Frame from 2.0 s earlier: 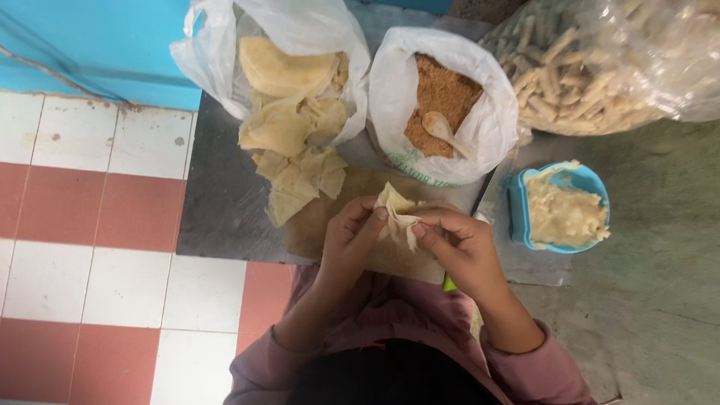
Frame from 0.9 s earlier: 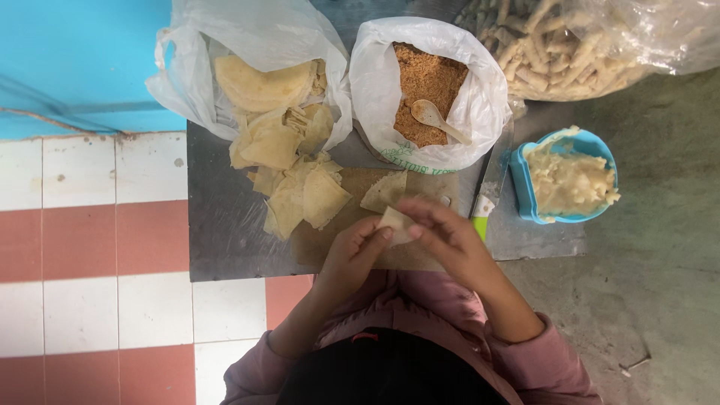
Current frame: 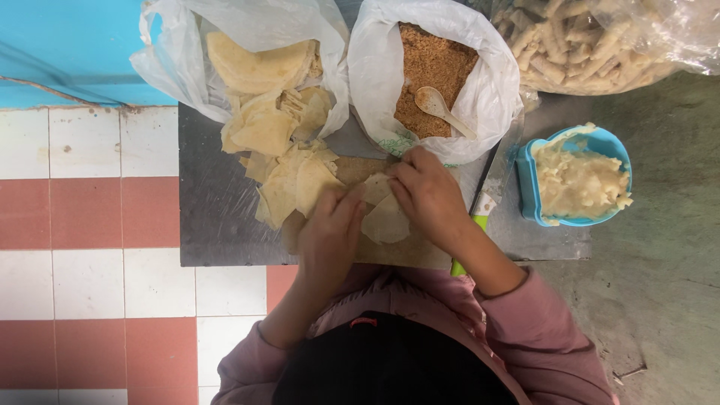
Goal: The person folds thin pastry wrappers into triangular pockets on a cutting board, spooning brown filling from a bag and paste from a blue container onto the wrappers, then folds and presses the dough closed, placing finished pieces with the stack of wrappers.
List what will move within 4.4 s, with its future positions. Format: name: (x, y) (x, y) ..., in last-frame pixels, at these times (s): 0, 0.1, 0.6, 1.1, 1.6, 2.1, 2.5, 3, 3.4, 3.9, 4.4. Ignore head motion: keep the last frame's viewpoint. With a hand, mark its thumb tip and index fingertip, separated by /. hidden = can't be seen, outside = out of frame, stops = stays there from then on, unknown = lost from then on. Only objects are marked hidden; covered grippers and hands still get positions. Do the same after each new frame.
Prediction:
triangular pastry wrapper: (379, 189) (376, 188) (389, 204) (378, 221) (385, 229) (415, 209) (392, 203) stops
torn pastry wrapper piece: (386, 224) (386, 224) (386, 224) (395, 199) (405, 174) (502, 207) (484, 230) (403, 238) (434, 241) (392, 222) (387, 233)
left hand: (364, 206)/(361, 187) (361, 197)/(360, 171) (385, 218)/(383, 201) (342, 244)/(339, 239) (380, 243)/(383, 228) (393, 211)/(393, 187) (385, 204)/(380, 196) (393, 241)/(397, 224) (318, 202)/(318, 189) (387, 235)/(387, 221) (370, 224)/(379, 218)
right hand: (391, 183)/(391, 169) (392, 182)/(396, 176) (402, 195)/(401, 172) (389, 208)/(390, 200) (427, 179)/(431, 171) (513, 204)/(524, 186) (490, 226)/(502, 192) (406, 231)/(404, 195) (428, 230)/(421, 196) (396, 220)/(404, 181) (400, 230)/(410, 201)

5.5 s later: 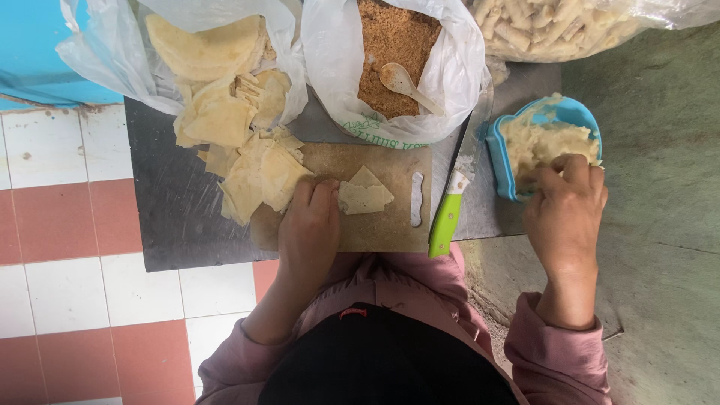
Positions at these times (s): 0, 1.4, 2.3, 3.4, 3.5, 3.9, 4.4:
white plastic spoon: (407, 88) (404, 82) (406, 149) (389, 55) stops
left hand: (338, 190)/(335, 185) (353, 194)/(337, 199) (340, 204)/(335, 201) (350, 200)/(346, 199) (350, 199)/(344, 198) (351, 199)/(344, 197) (336, 234)/(343, 199)
right hand: (544, 192)/(529, 180) (432, 98)/(438, 94) (450, 148)/(444, 144) (401, 146)/(409, 134) (387, 186)/(401, 185) (386, 188)/(383, 178) (383, 211)/(366, 192)

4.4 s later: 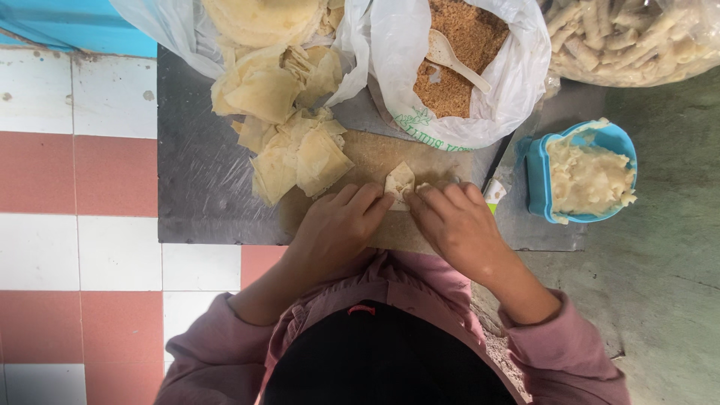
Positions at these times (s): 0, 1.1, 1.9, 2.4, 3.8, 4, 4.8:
triangular pastry wrapper: (399, 186) (400, 182) (401, 178) (404, 172) hidden hidden hidden
triangular pastry wrapper: hidden hidden hidden hidden hidden (303, 159) (389, 148)
left hand: (372, 234)/(386, 200) (387, 197)/(384, 189) (381, 198)/(389, 170) (386, 185)/(397, 143) (271, 176)/(258, 155) (278, 173)/(274, 160) (359, 188)/(363, 172)
right hand: (421, 217)/(408, 195) (408, 205)/(411, 192) (416, 198)/(413, 180) (426, 188)/(426, 145) unknown

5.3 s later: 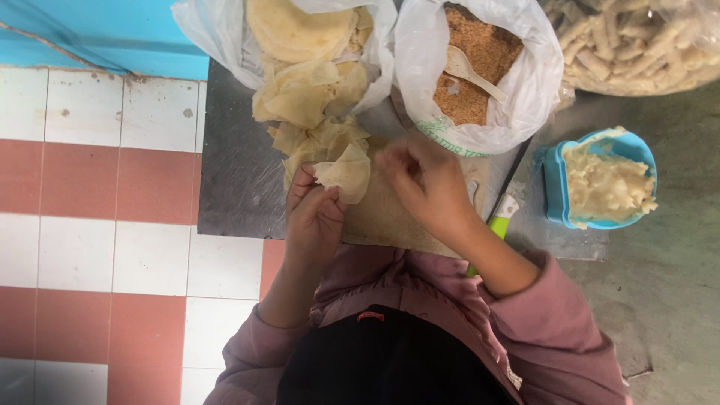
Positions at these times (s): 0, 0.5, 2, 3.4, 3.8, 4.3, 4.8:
triangular pastry wrapper: (412, 160) (414, 171) (405, 186) (404, 198) (415, 205) stops
left hand: (331, 190)/(322, 165) (342, 175)/(338, 157) (334, 176)/(332, 163) (400, 217)/(392, 218) (398, 226)/(405, 217) (398, 216)/(386, 201) (397, 213)/(388, 198)
right hand: (384, 158)/(386, 147) (430, 183)/(439, 172) (335, 63)/(331, 60) (413, 205)/(415, 199) (600, 242)/(592, 209) (613, 227)/(599, 221) (473, 226)/(449, 212)

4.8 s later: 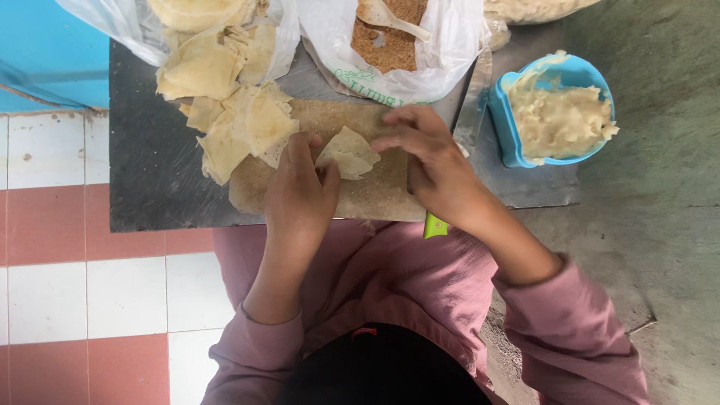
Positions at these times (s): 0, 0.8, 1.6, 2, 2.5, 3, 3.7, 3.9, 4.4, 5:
white plastic spoon: (390, 19) (390, 19) (385, 8) (392, 19) (379, 137) (370, 142) (399, 38) (397, 36) stops
right hand: (418, 164)/(383, 148) (379, 148)/(348, 116) (420, 9)/(412, 5) outside (431, 125)/(421, 120) (420, 149)/(411, 137) (404, 79)/(385, 41) (423, 59)/(413, 32) (368, 146)/(381, 141) (352, 150)/(355, 126)

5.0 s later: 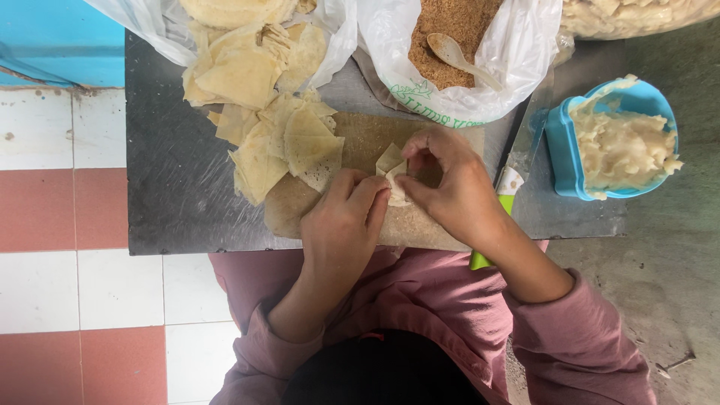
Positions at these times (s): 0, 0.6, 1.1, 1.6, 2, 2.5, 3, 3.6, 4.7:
left hand: (388, 193)/(382, 184) (385, 216)/(387, 190) (388, 180)/(383, 170) (383, 190)/(381, 179) (380, 180)/(381, 166) (381, 183)/(381, 168) (376, 193)/(381, 175) (363, 191)/(373, 146) (125, 105)/(108, 79)
right hand: (405, 180)/(411, 156) (420, 213)/(405, 193) (406, 183)/(411, 176) (401, 186)/(405, 175) (400, 184)/(401, 170) (399, 187)/(399, 168) (403, 194)/(396, 172) (414, 184)/(403, 135) (443, 81)/(452, 72)

